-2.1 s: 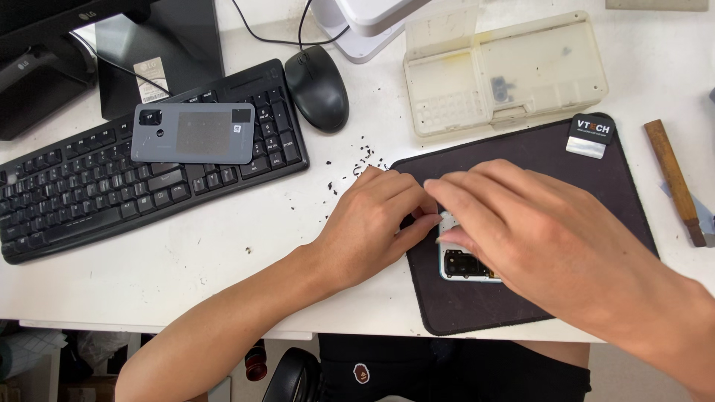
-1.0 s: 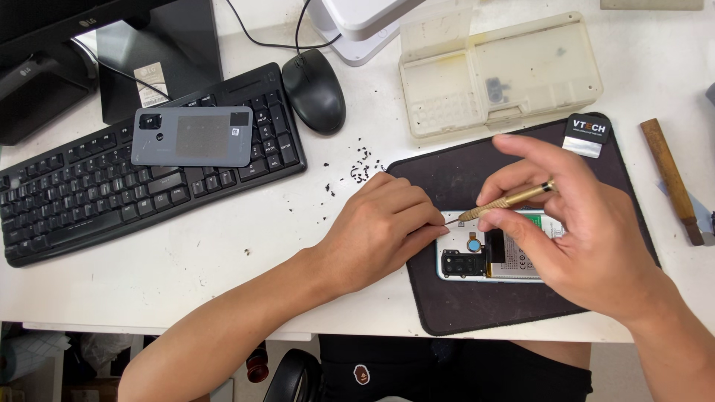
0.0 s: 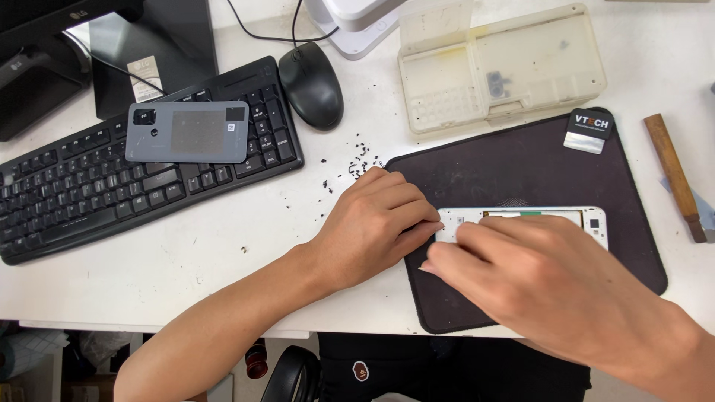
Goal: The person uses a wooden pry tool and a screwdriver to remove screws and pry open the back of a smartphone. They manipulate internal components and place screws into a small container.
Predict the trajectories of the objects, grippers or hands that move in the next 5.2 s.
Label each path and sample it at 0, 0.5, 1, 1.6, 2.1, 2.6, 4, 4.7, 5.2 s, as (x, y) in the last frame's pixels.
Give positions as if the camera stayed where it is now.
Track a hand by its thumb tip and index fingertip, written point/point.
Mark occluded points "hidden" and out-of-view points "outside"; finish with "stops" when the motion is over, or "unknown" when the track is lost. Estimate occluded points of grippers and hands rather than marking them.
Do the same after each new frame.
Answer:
gold precision screwdriver: (480, 237) (473, 246) (465, 256) (526, 226) (518, 228) (513, 236) (494, 253) (529, 211) (579, 198)
left hand: (434, 231)/(428, 224) (434, 240)/(432, 230) (438, 250)/(432, 239) (445, 253)/(444, 240) (444, 250)/(444, 242) (444, 248)/(441, 237) (438, 251)/(439, 234) (452, 246)/(448, 238) (439, 93)/(445, 86)
right hand: (472, 270)/(464, 260) (493, 271)/(441, 239) (486, 269)/(448, 216) (511, 239)/(525, 167) (504, 238)/(516, 175) (493, 249)/(496, 201) (490, 284)/(448, 217) (512, 225)/(539, 151) (559, 202)/(614, 133)

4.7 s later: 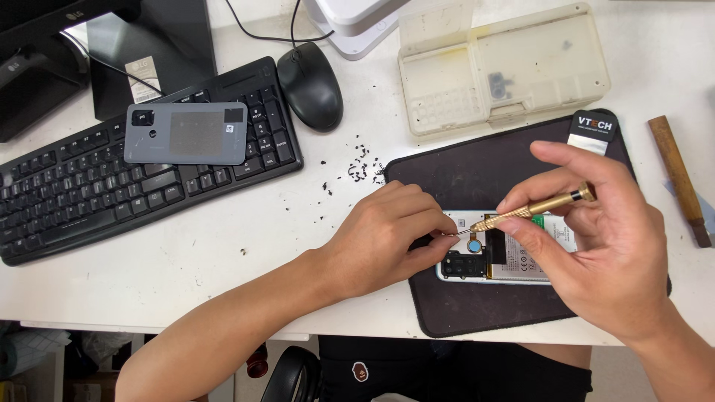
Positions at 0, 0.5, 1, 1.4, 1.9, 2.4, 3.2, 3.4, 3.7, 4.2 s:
gold precision screwdriver: (528, 211) (579, 198) (589, 208) (536, 235) (525, 241) hidden hidden hidden (530, 252) (577, 252)
left hand: (451, 247)/(447, 238) (437, 91)/(443, 85) (430, 102)/(464, 54) (458, 301)/(486, 216) (458, 293)/(493, 217) (455, 290)/(474, 227) (462, 290)/(468, 243) (462, 288)/(472, 242) (475, 277)/(485, 239) (474, 258)/(467, 239)
right hand: (512, 225)/(539, 150) (559, 202)/(615, 132) (569, 212)/(622, 145) (520, 236)/(541, 190) (505, 251)/(519, 203) (524, 263)/(483, 219) (506, 266)/(484, 197) (507, 285)/(476, 211) (510, 277)/(496, 205) (557, 260)/(581, 189)

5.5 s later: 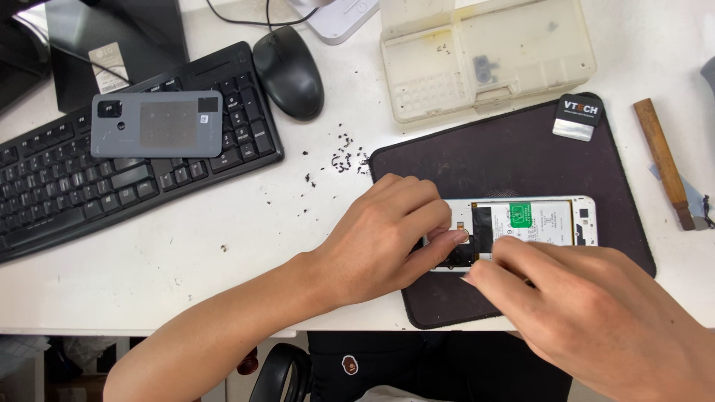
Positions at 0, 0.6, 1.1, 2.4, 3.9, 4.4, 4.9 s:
gold precision screwdriver: hidden hidden (489, 272) (507, 273) hidden hidden hidden
left hand: (460, 240)/(439, 238) (454, 262)/(444, 248) (462, 261)/(457, 249) (454, 251)/(452, 240) (454, 259)/(449, 249) (447, 258)/(449, 248) (440, 265)/(444, 253)
right hand: (505, 296)/(493, 273) (511, 324)/(451, 245) (500, 309)/(486, 230) (497, 286)/(510, 240) (497, 322)/(449, 278) (482, 325)/(449, 274) (494, 312)/(455, 256)

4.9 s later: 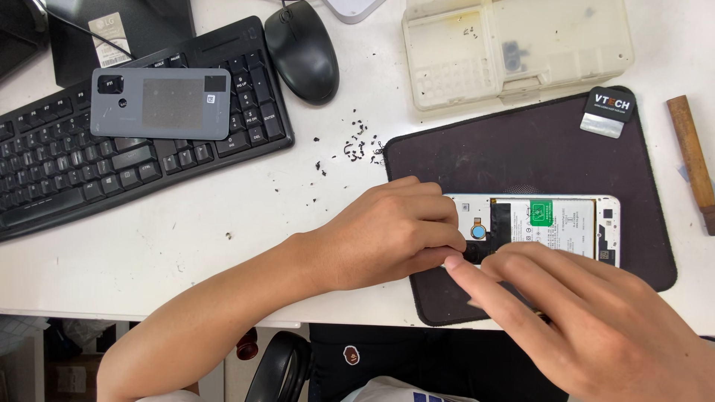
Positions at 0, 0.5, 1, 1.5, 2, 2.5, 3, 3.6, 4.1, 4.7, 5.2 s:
gold precision screwdriver: hidden (551, 263) (583, 233) (559, 241) (533, 263) (502, 267) hidden hidden (475, 275) (585, 244) (662, 225)
left hand: (450, 265)/(454, 252) (461, 268)/(462, 254) (463, 133)/(456, 132) (430, 44)/(457, 18) (450, 180)/(447, 160) (452, 256)/(459, 235) (452, 254)/(459, 232) (441, 254)/(453, 232) (439, 262)/(457, 247) (483, 264)/(482, 252) (470, 41)/(467, 16)
right hand: (503, 314)/(465, 257) (536, 271)/(568, 208) (556, 235)/(608, 180) (532, 246)/(571, 198) (521, 273)/(534, 226) (492, 280)/(495, 236) (477, 325)/(466, 288) (467, 321)/(431, 276) (484, 314)/(467, 253) (573, 245)/(614, 195) (648, 223)/(705, 198)

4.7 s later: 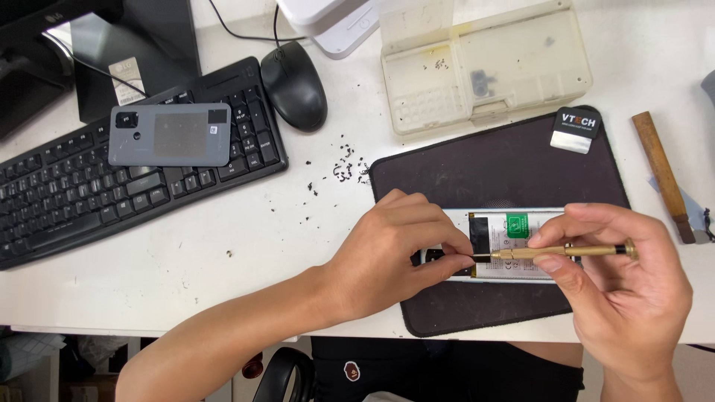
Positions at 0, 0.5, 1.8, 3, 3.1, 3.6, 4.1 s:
gold precision screwdriver: (555, 252) (631, 234) (598, 219) hidden hidden (624, 220) (648, 220)
left hand: (462, 273)/(460, 261) (442, 74)/(437, 53) (477, 297)/(503, 227) (475, 298)/(504, 227) (476, 296)/(503, 227) (518, 259)/(524, 211) (532, 233)/(530, 222)
right hand: (545, 254)/(578, 206) (619, 233)/(668, 208) (571, 223)/(618, 175) (573, 237)/(549, 185) (563, 249)/(536, 185) (592, 236)/(633, 152) (630, 224)/outside

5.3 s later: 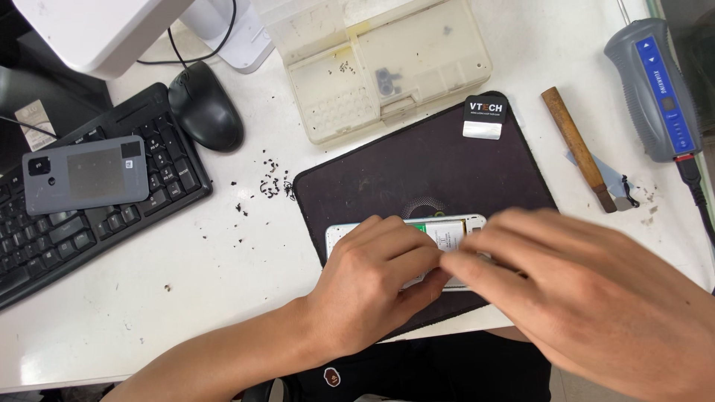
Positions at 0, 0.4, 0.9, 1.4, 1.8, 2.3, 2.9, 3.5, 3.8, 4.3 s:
gold precision screwdriver: hidden hidden (516, 255) (549, 252) (570, 285) (539, 286) hidden hidden hidden (533, 290)
left hand: (443, 281)/(440, 267) (445, 266)/(428, 267) (446, 270)/(444, 259) (461, 279)/(458, 262) (451, 268)/(446, 262) (450, 271)/(446, 263) (450, 286)/(445, 274) (456, 292)/(445, 282) (460, 291)/(448, 278) (465, 292)/(454, 282)
right hand: (496, 313)/(457, 256) (506, 282)/(452, 224) (513, 278)/(494, 209) (531, 265)/(545, 188) (559, 288)/(618, 232) (522, 289)/(552, 241) (498, 320)/(480, 257) (500, 334)/(456, 270) (510, 329)/(483, 258) (518, 313)/(514, 240)

